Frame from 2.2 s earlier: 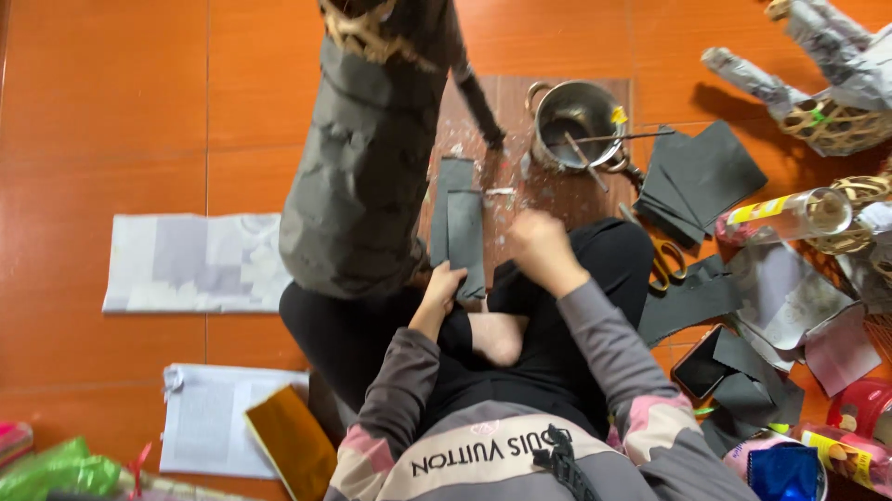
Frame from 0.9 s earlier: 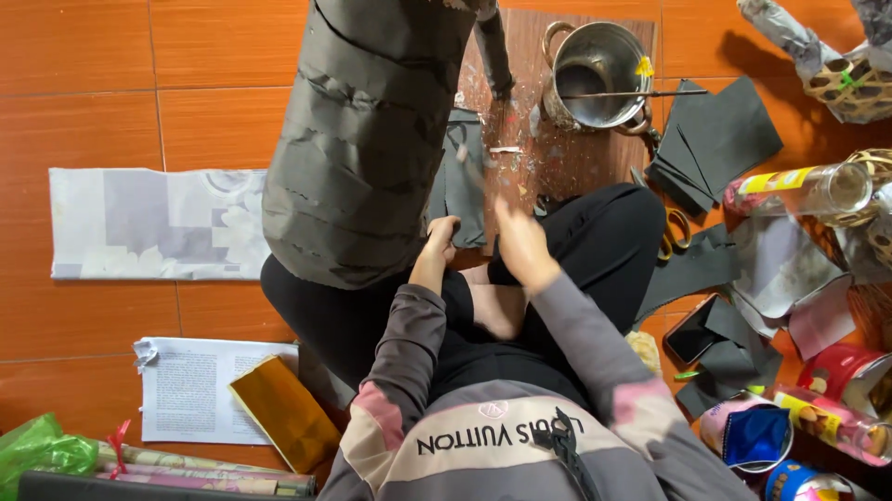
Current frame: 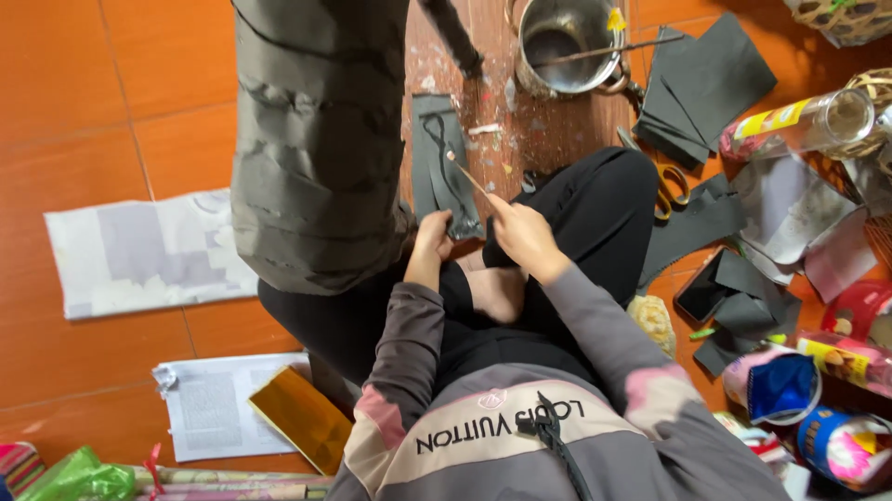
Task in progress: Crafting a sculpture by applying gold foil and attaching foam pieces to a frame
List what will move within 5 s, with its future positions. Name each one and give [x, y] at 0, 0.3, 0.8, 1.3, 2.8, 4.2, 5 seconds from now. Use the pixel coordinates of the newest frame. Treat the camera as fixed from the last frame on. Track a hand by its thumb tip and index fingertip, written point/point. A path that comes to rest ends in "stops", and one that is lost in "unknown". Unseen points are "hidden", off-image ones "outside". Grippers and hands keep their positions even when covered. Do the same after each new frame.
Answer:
wooden glue stick: [471, 180] [446, 149] [556, 81] [587, 89] stops
single dark grey strip: [446, 174] [446, 176] [452, 177] [468, 207] [333, 33] [335, 21] hidden
left hand: [456, 206]/[452, 209] [454, 208]/[453, 211] [462, 208]/[459, 211] [462, 228]/[459, 234] outside outside [143, 209]/[151, 178]
right hand: [501, 223]/[491, 199] [475, 187]/[462, 168] [556, 129]/[551, 115] [493, 241]/[475, 229] outside [420, 10]/outside [535, 174]/[529, 159]

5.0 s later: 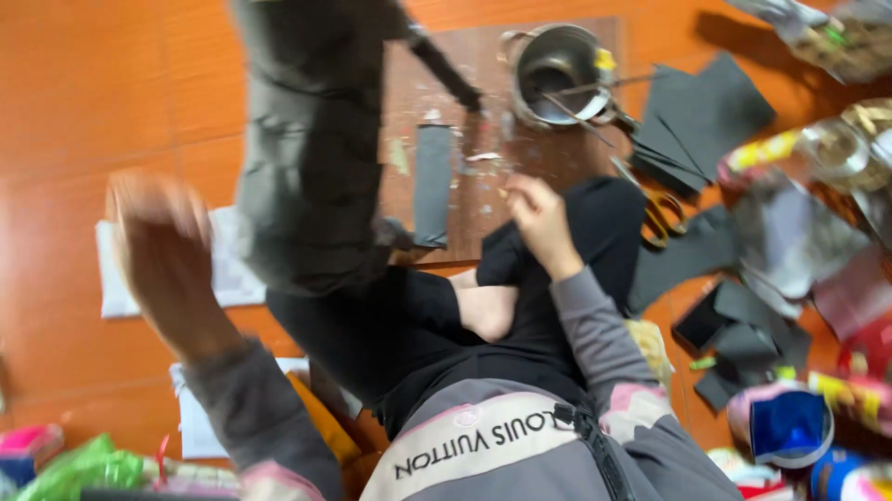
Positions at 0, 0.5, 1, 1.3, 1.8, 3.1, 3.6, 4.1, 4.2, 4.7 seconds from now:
bunch of dark grey strips: [753, 341] [753, 341] [753, 341] [753, 341] [753, 341] [551, 299] [544, 217] [496, 207] [495, 215] [498, 267]
left hand: [152, 212]/[162, 188] [460, 281]/[466, 271] [460, 275]/[466, 267] [463, 274]/[468, 266] [462, 274]/[467, 266] [553, 357]/[575, 248] [544, 317]/[555, 254] [515, 236]/[513, 231] [512, 229]/[510, 224] [460, 222]/[465, 226]
right hand: [513, 195]/[508, 182] [637, 239]/[635, 235] [639, 294]/[655, 283] [655, 291]/[660, 290] [655, 296]/[653, 292] [584, 304]/[582, 288] [611, 202]/[588, 180] [566, 232]/[553, 212] [544, 254]/[541, 236] [542, 263]/[531, 253]

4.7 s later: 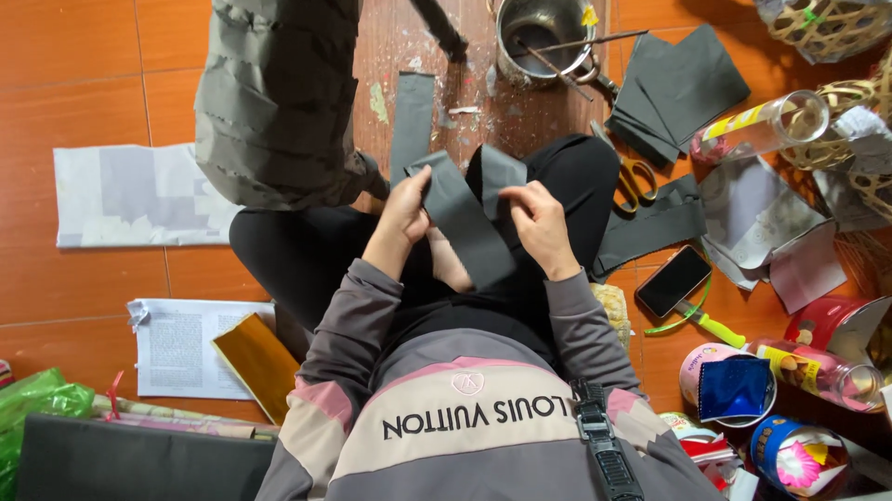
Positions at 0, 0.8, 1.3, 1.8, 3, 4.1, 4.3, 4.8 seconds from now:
bunch of dark grey strips: [471, 216] [468, 207] [456, 216] [455, 210] [450, 181] [429, 185] [427, 186] [436, 190]
left hand: [435, 164]/[441, 171] [450, 228]/[452, 186] [449, 202]/[448, 196] [421, 188]/[449, 200] [444, 196]/[426, 137] [408, 171]/[410, 171] [396, 166]/[411, 173] [406, 178]/[419, 171]
right hand: [511, 201]/[501, 189] [487, 199]/[487, 199] [476, 200]/[485, 177] [468, 189]/[470, 177] [435, 145]/[431, 143] [422, 166]/[419, 169] [423, 172]/[424, 176] [439, 160]/[440, 165]

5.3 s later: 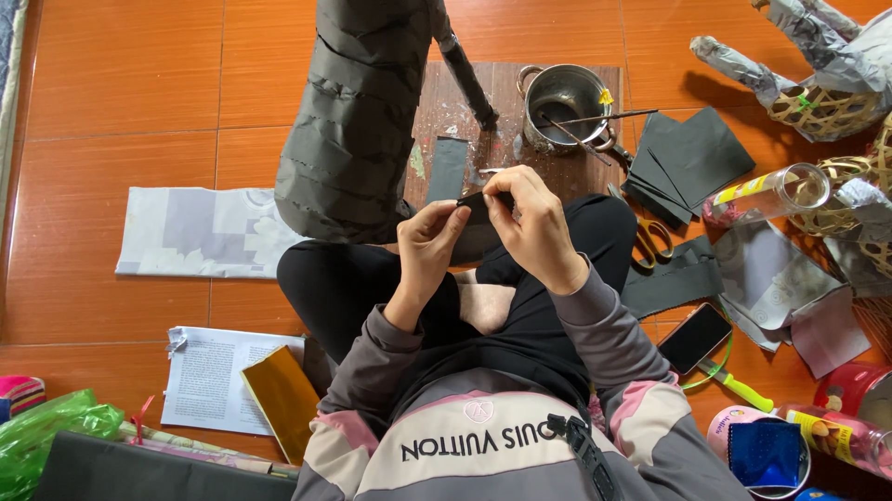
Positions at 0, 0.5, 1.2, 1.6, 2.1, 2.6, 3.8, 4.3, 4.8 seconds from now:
bunch of dark grey strips: [475, 225] [471, 227] [543, 205] [498, 268] [473, 242] [477, 247] [472, 253] [468, 263] [457, 271]
yellow-handled scissors: [647, 235] [647, 235] [647, 235] [647, 235] [647, 235] [647, 235] [592, 258] [526, 301] [520, 312]
left hand: [465, 209]/[466, 210] [463, 208]/[469, 201] [521, 298]/[546, 291] [492, 275]/[504, 261] [450, 223]/[487, 226] [468, 235]/[492, 234] [469, 238]/[459, 203] [463, 258]/[467, 222] [457, 266]/[465, 231]
right hand: [490, 194]/[487, 194] [476, 203]/[475, 201] [553, 117]/[557, 115] [538, 200]/[533, 204] [484, 280]/[482, 283] [483, 283]/[480, 286] [582, 291]/[590, 264] [564, 298]/[496, 300] [548, 302]/[498, 316]

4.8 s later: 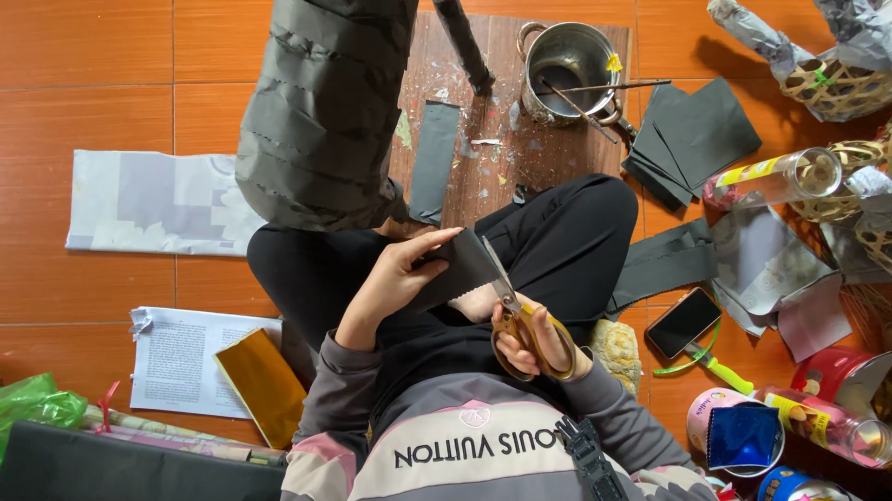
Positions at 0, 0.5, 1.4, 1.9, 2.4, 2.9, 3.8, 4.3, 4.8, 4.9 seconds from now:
bunch of dark grey strips: [450, 271] [446, 271] [438, 263] [448, 268] [445, 273] [467, 235] [461, 249] [461, 251] [454, 258] [453, 260]
yellow-handled scissors: [516, 309] [514, 305] [509, 306] [506, 305] [516, 292] [545, 252] [539, 303] [536, 302] [526, 303] [527, 303]
left hand: [449, 264]/[460, 227] [444, 260]/[460, 223] [435, 250]/[447, 215] [446, 260]/[461, 230] [446, 260]/[460, 233] [451, 227]/[438, 223] [462, 235]/[458, 231] [464, 238]/[461, 235] [462, 248]/[463, 246] [463, 252]/[464, 249]
right hand: [548, 304]/[491, 314] [556, 298]/[480, 310] [547, 303]/[483, 312] [537, 300]/[479, 310] [543, 289]/[495, 292] [503, 266]/[526, 238] [552, 330]/[507, 295] [549, 320]/[506, 301] [552, 305]/[504, 313] [555, 306]/[502, 309]

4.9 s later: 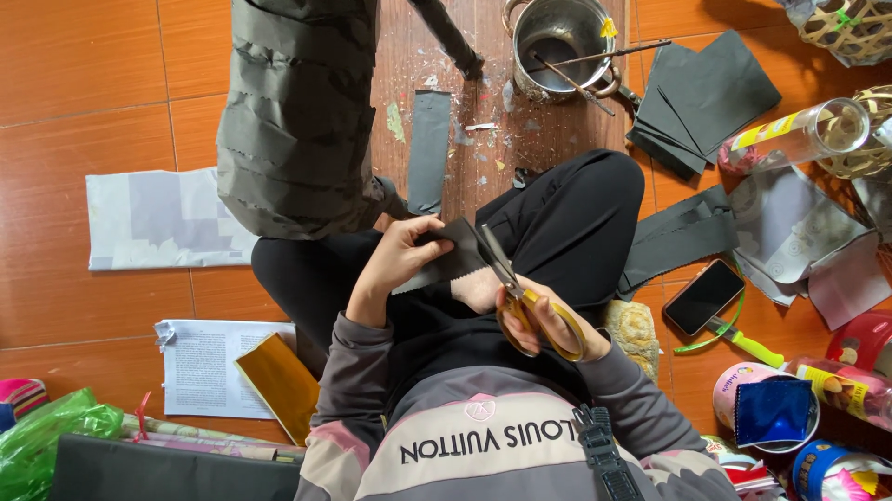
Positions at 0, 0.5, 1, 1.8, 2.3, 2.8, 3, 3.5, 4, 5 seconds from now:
bunch of dark grey strips: [446, 253] [458, 264] [450, 224] [496, 123] stops
yellow-handled scissors: [519, 294] [512, 286] [657, 179] stops
left hand: [454, 245]/[455, 242] [463, 259]/[464, 252] [436, 208]/[442, 202] [477, 114]/[471, 106] [459, 206]/[467, 199] [456, 207]/[462, 201] [456, 207]/[461, 202] [456, 207]/[462, 201] [463, 194]/[472, 167] [471, 188]/[472, 156]
right hand: [544, 296]/[494, 301] [538, 281]/[491, 295] [645, 190]/[660, 172] [572, 132]/[570, 128] [490, 179]/[493, 167] [489, 179]/[489, 169] [488, 177]/[490, 168] [488, 172]/[493, 169] [488, 172]/[491, 168] [505, 139]/[503, 132]

